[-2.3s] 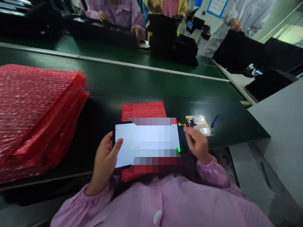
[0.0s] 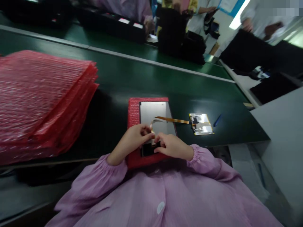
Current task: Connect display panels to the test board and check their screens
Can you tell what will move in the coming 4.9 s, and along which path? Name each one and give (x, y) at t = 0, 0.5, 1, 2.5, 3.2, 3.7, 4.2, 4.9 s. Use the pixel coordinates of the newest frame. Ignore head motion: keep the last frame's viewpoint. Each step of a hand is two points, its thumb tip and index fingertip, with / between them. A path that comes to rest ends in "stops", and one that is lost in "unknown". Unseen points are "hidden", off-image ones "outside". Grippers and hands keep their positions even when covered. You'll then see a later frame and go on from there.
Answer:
blue pen: (218, 120) (218, 119) (138, 136) (168, 135) (190, 139) (185, 134) stops
red bubble wrap bag: (36, 95) (36, 95) (36, 95) (36, 95) (36, 95) (36, 95) (23, 95) hidden
left hand: (156, 134)/(151, 134) (151, 129)/(147, 131) (147, 124)/(144, 128) (144, 125)/(144, 122) (141, 123)/(140, 120) (115, 124)/(111, 117) outside unknown
right hand: (158, 146)/(159, 138) (220, 112)/(217, 109) (159, 135)/(154, 128) (153, 136)/(162, 141) (189, 132)/(182, 130) (190, 133)/(182, 126) (188, 143)/(185, 139) (186, 140)/(182, 135)

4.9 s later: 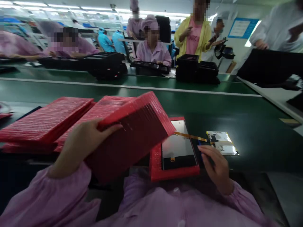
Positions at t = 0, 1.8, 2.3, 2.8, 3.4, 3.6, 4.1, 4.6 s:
display panel with silver back: hidden (180, 142) (162, 151) (168, 146) (174, 140) stops
orange flex cable: (188, 136) (188, 136) (188, 136) (208, 124) (185, 150) (176, 160) (182, 141) (181, 141)
red bubble wrap bag: hidden hidden (139, 148) (148, 143) (156, 138) stops
right hand: (203, 155)/(198, 150) (184, 174)/(172, 165) (183, 165)/(175, 150) (217, 125)/(216, 120) (189, 146)/(179, 140) (186, 148)/(177, 143) (177, 156)/(180, 156) (172, 155)/(172, 154)

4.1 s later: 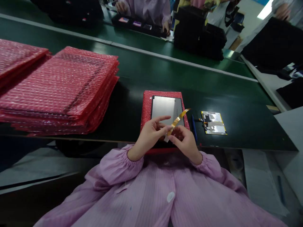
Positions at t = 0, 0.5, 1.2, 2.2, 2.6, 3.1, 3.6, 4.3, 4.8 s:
display panel with silver back: (168, 117) (168, 117) (168, 117) (168, 117) (168, 117) (168, 117) (168, 117) (196, 106) (150, 125)
orange flex cable: (178, 120) (175, 119) (170, 120) (170, 120) (170, 120) (172, 123) (172, 120) (188, 119) (202, 118)
left hand: (174, 127)/(171, 118) (158, 148)/(163, 139) (158, 148)/(162, 147) (158, 149)/(163, 146) (157, 149)/(162, 146) (156, 150)/(163, 141) (158, 147)/(163, 140) (155, 140)/(158, 128) (148, 143)/(158, 148)
right hand: (170, 135)/(173, 135) (164, 134)/(164, 133) (161, 136)/(161, 135) (162, 136)/(161, 135) (161, 136)/(160, 135) (161, 136)/(161, 137) (167, 138)/(165, 132) (204, 136)/(203, 132) (216, 115)/(212, 113)

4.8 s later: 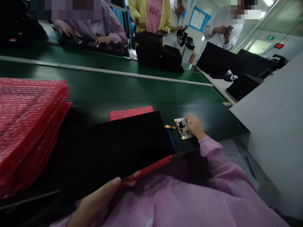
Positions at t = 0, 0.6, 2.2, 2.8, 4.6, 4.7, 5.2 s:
display panel with silver back: (118, 151) (127, 153) (132, 145) (129, 152) (133, 150) (133, 150) (136, 149)
clear protective film: hidden hidden hidden hidden (143, 188) (143, 188) (151, 188)
left hand: (120, 173)/(133, 175) (131, 179)/(137, 191) (90, 211)/(89, 169) (72, 135)/(86, 127) (107, 183)/(97, 192) stops
right hand: (189, 120)/(186, 119) (191, 122)/(186, 119) (172, 164)/(171, 141) (173, 169)/(170, 144) (175, 160)/(170, 142) (175, 160)/(170, 142) (176, 163)/(171, 142)

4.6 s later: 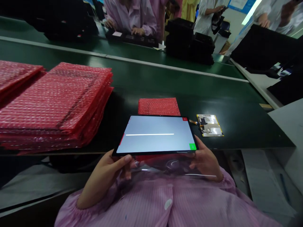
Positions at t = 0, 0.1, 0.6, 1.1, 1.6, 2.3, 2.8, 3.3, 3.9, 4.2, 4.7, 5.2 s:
display panel with silver back: (156, 134) (156, 135) (159, 134) (171, 140) (177, 143) (173, 139) (166, 136) (156, 133) (149, 134) (147, 136) (152, 140) (164, 143)
clear protective film: (163, 169) (163, 169) (170, 172) (179, 182) (180, 186) (187, 187) (181, 188) (164, 186) (157, 187) (157, 187) (165, 182) (174, 180)
left hand: (137, 156)/(128, 161) (137, 156)/(129, 160) (138, 157)/(129, 161) (142, 187)/(141, 193) (146, 195)/(144, 200) (146, 189)/(144, 191) (140, 176)/(139, 178) (131, 163)/(124, 168) (123, 160)/(117, 158) (123, 162)/(121, 165) (129, 169)/(123, 175) (139, 182)/(134, 184)
right hand: (194, 154)/(189, 135) (193, 154)/(189, 135) (195, 157)/(191, 135) (204, 160)/(203, 141) (208, 160)/(207, 143) (210, 160)/(206, 140) (206, 160)/(203, 137) (195, 164)/(194, 136) (190, 167)/(187, 134) (191, 170)/(190, 138) (193, 166)/(190, 142) (200, 162)/(199, 140)

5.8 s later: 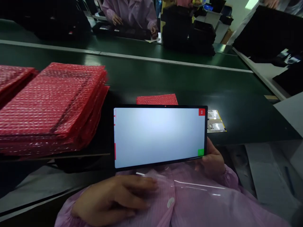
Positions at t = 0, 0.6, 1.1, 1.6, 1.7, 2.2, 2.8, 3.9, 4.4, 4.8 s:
display panel with silver back: (160, 136) (155, 133) (154, 136) (153, 137) (154, 135) (154, 132) (154, 133) (166, 124) stops
orange flex cable: hidden hidden (197, 117) (197, 117) (197, 117) (197, 117) (197, 117) (197, 117) (170, 117) (170, 116)
clear protective film: (178, 186) (162, 157) (152, 137) (153, 138) hidden hidden hidden hidden hidden hidden
right hand: (201, 161)/(198, 136) (192, 160)/(190, 134) (191, 160)/(191, 134) (191, 160)/(186, 130) (192, 160)/(186, 131) (164, 141)/(156, 135) (211, 115)/(205, 112) (169, 147)/(165, 134) (161, 149)/(161, 141) (176, 127)/(177, 123)

